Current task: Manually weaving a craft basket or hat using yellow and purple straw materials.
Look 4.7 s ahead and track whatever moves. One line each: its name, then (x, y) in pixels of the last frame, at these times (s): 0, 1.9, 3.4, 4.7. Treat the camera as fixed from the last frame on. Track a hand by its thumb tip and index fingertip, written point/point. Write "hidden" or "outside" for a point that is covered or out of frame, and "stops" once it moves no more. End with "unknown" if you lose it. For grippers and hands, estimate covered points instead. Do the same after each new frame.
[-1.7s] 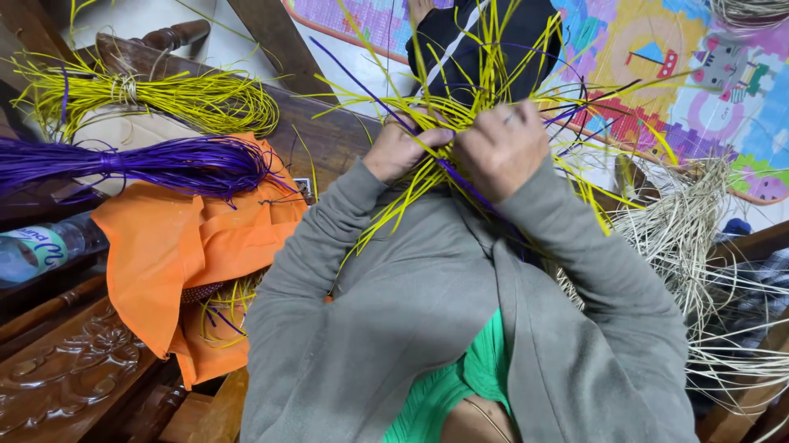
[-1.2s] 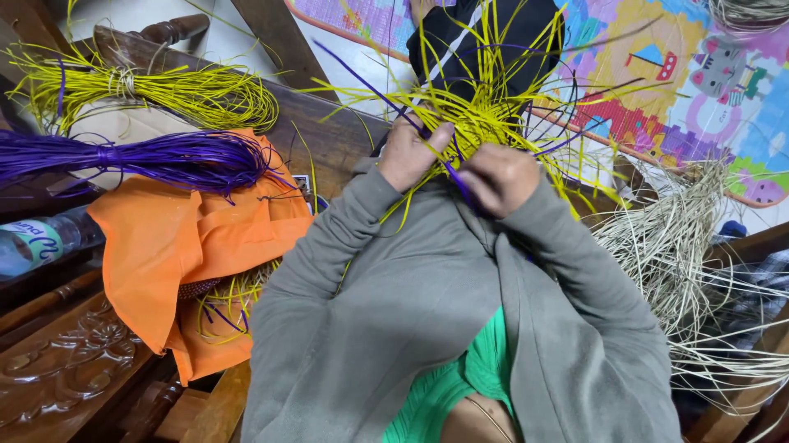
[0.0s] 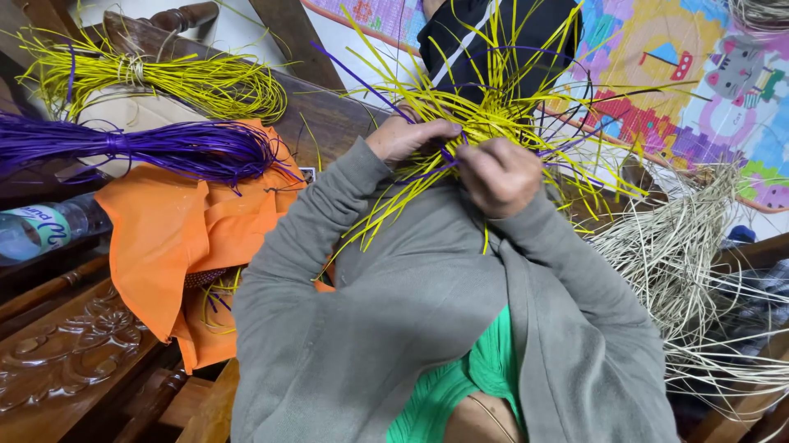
left hand: (455, 129)/(458, 128) (454, 113)/(452, 107) (464, 128)/(465, 122) (457, 147)/(467, 135)
right hand: (464, 164)/(459, 152) (769, 158)/(777, 140) (485, 129)/(485, 117) (483, 136)/(475, 127)

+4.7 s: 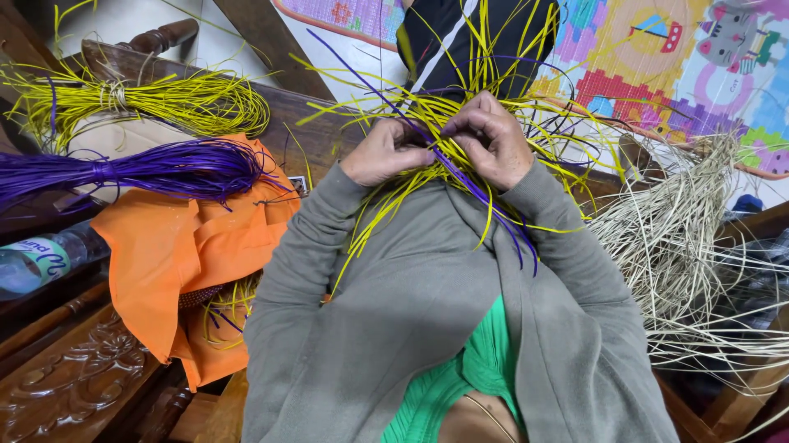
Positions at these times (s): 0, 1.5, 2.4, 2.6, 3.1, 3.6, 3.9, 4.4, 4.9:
left hand: (434, 152)/(443, 139) (437, 129)/(438, 125) (438, 132)/(439, 127) stops
right hand: (458, 139)/(449, 131) (453, 147)/(460, 137) (454, 144)/(465, 137) (455, 150)/(466, 144) (463, 150)/(471, 142) (459, 153)/(468, 144) (458, 156)/(466, 148) (458, 132)/(450, 127) (455, 131)/(445, 126)

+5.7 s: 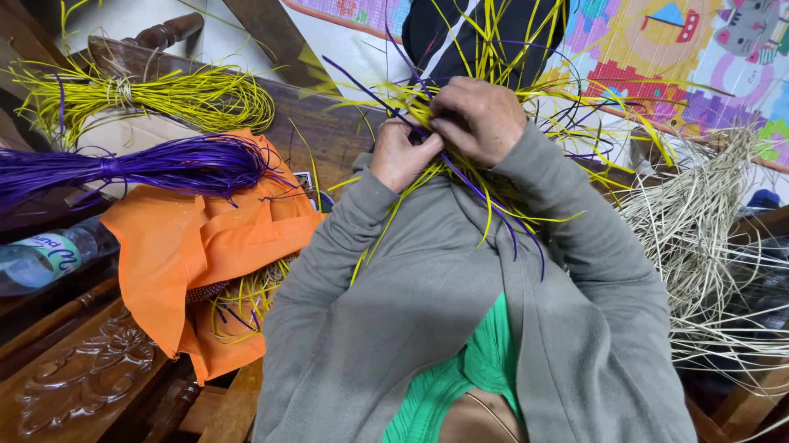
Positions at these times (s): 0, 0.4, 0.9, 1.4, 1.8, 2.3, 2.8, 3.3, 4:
left hand: (442, 133)/(436, 130) (441, 130)/(443, 129) (440, 121)/(443, 125) (432, 141)/(427, 144) (433, 138)/(430, 141) (431, 140)/(430, 136) (432, 134)/(436, 132) (432, 135)/(429, 130) (440, 137)/(433, 136)
right hand: (438, 126)/(440, 113) (469, 147)/(464, 136) (480, 154)/(467, 143) (460, 143)/(459, 133) (458, 140)/(455, 119) (446, 133)/(439, 120) (457, 149)/(444, 135) (439, 134)/(431, 118) (453, 132)/(444, 123)

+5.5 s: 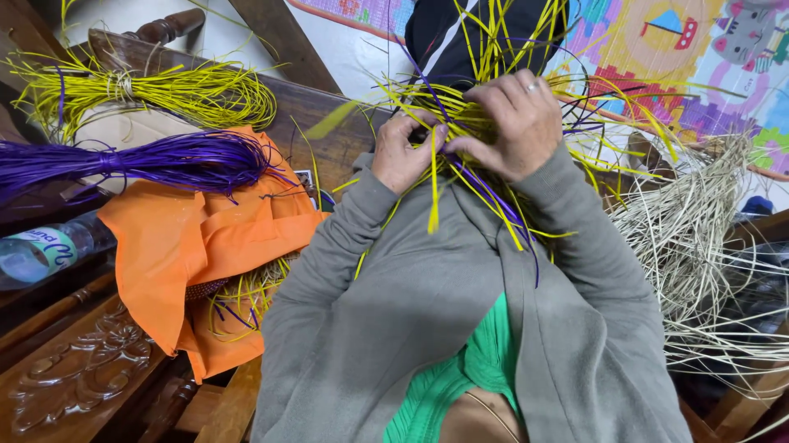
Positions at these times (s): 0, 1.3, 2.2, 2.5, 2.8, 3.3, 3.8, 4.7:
yellow and purple straw weaving: (475, 124) (479, 123) (452, 118) (452, 112) (461, 115) (481, 126) (473, 124) hidden
left hand: (443, 131)/(438, 126) (447, 111)/(447, 117) (425, 110)/(422, 118) (415, 115)/(413, 121) (406, 122)/(398, 115) (499, 215)/(516, 183) (517, 223)/(523, 208) (469, 223)/(485, 191)
right hand: (446, 146)/(470, 102) (468, 157)/(497, 144) (584, 167)/(585, 164) (555, 193)/(563, 191) (526, 216)/(535, 207) (513, 217)/(518, 200) (533, 228)/(539, 218) unknown

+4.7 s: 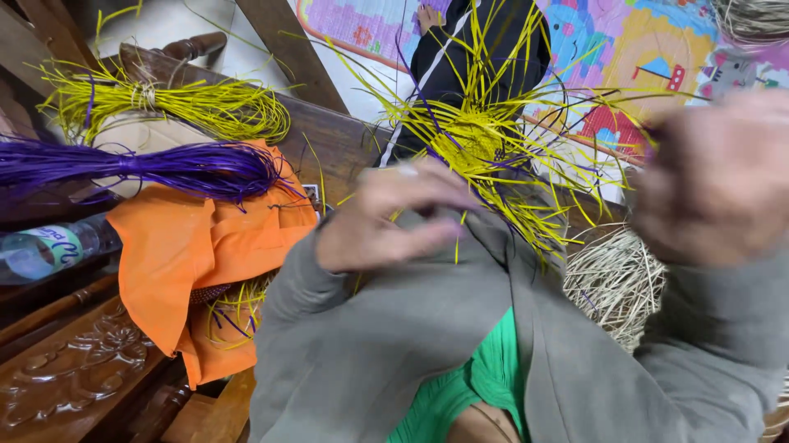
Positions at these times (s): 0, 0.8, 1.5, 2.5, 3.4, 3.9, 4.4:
yellow and purple straw weaving: hidden (458, 142) (476, 143) (474, 144) (473, 144) (467, 142) (465, 143)
left hand: (453, 229)/(468, 200) (416, 154)/(413, 153) (341, 193)/(342, 194) (321, 188)/(320, 194) (399, 172)/(395, 168) (397, 175)/(390, 173) (395, 177)/(388, 175)

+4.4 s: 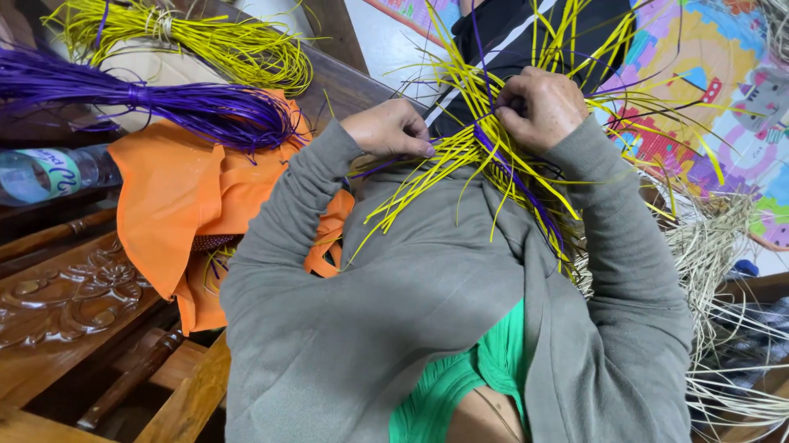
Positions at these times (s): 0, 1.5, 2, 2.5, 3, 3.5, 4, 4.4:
left hand: (429, 153)/(420, 149) (485, 120)/(482, 118) (484, 118)/(485, 114) (486, 116)/(486, 117) (486, 123)/(480, 117) (491, 117)/(493, 116) (484, 120)/(485, 119) (484, 120)/(485, 119)
right hand: (504, 113)/(507, 104) (753, 28)/(753, 23) (777, 53)/outside (510, 129)/(500, 118) (496, 120)/(506, 110) (498, 158)/(507, 157) (476, 155)/(471, 140) (506, 149)/(505, 137)

